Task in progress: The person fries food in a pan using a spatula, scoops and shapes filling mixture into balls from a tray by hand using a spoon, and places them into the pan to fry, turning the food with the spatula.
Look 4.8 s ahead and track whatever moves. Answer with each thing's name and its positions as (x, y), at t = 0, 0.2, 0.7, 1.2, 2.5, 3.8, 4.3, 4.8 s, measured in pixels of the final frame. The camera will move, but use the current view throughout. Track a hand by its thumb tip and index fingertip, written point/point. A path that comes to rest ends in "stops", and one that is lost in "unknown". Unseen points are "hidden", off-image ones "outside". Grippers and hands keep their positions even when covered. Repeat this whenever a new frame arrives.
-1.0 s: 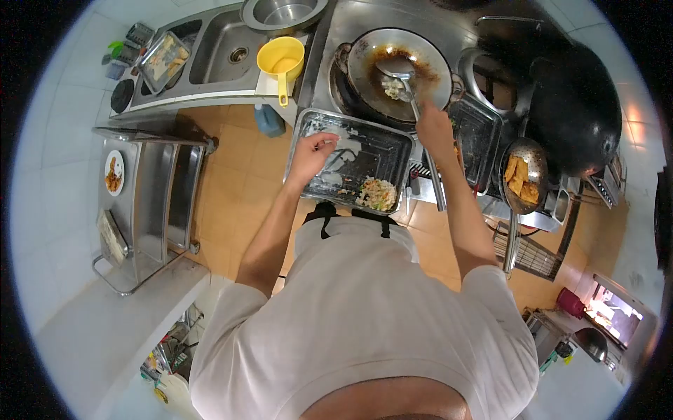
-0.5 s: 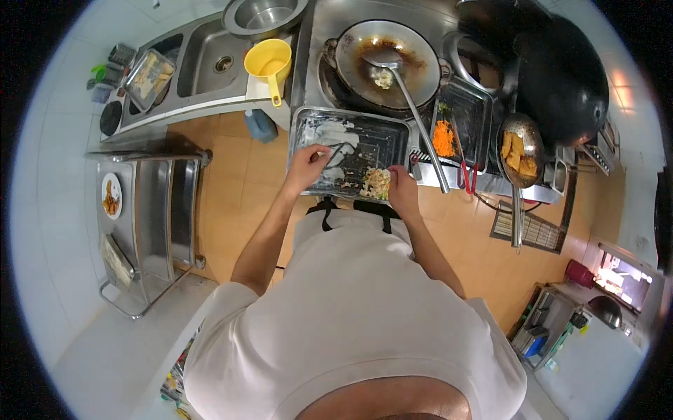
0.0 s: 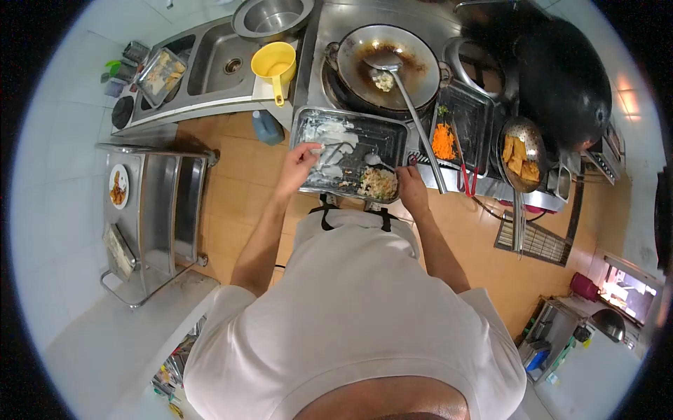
long metal spatula: (413, 113) (413, 113) (413, 113) (413, 113) (436, 98) (433, 52) (427, 42) (447, 49)
left hand: (317, 157)/(321, 149) (330, 168)/(339, 150) (361, 160)/(376, 142) (366, 161)/(368, 157) (290, 166)/(281, 155) (290, 176)/(277, 165) (285, 182)/(273, 173) (281, 182)/(269, 171)
right hand: (402, 179)/(399, 170) (408, 176)/(405, 171) (413, 180)/(412, 170) (431, 173)/(433, 164) (458, 141)/(464, 133) (481, 61)/(484, 58) (473, 35)/(473, 28) (507, 58)/(507, 54)

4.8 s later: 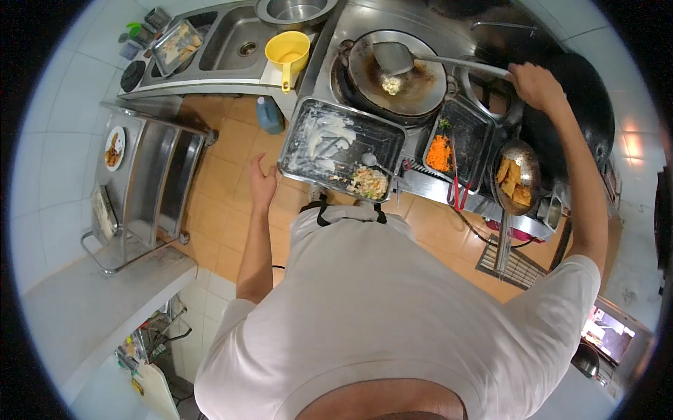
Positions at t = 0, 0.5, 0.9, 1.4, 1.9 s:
long metal spatula: (457, 63) (458, 85) (456, 70) (431, 68) (448, 53)
right hand: (514, 76)/(515, 72) (503, 94)/(502, 88) (502, 83)/(503, 79) (461, 68)/(467, 69) (487, 64)/(488, 62)

